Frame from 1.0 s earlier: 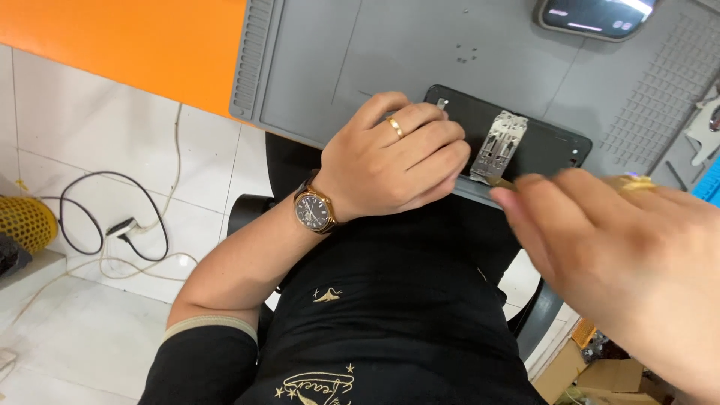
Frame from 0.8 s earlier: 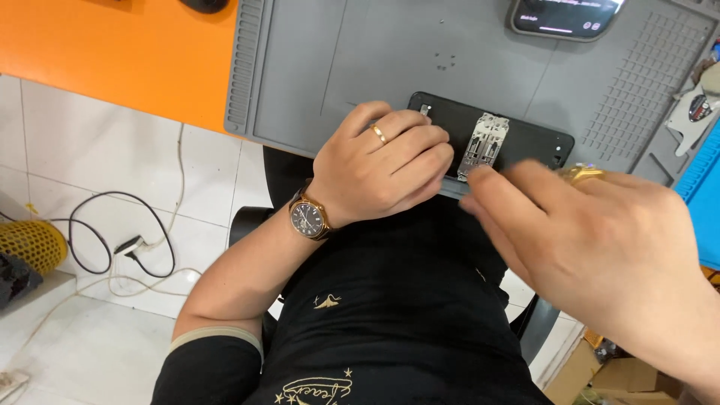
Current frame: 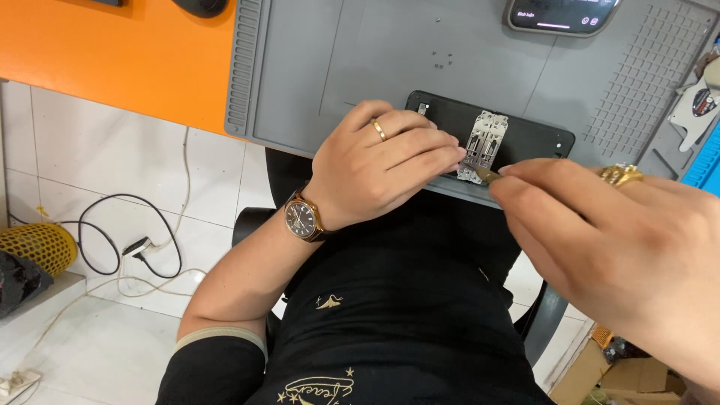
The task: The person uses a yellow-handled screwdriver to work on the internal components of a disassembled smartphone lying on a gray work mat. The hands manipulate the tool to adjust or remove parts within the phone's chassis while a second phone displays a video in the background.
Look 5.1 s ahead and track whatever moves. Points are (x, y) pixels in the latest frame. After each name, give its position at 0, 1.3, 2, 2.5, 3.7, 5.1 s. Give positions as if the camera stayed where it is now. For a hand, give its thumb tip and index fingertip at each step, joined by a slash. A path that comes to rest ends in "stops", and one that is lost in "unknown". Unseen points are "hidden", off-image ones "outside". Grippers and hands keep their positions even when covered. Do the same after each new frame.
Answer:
yellow-handled screwdriver: (488, 175) (489, 183) (476, 180) (478, 178) (481, 183) (537, 153)
left hand: (453, 151)/(457, 150) (444, 169)/(432, 165) (438, 168)/(427, 167) (443, 155)/(446, 158) (448, 152)/(442, 152) (460, 153)/(452, 152)
right hand: (516, 188)/(514, 193) (511, 174)/(529, 204) (497, 172)/(510, 202) (497, 188)/(491, 172) (496, 180)/(512, 198) (557, 166)/(551, 158)

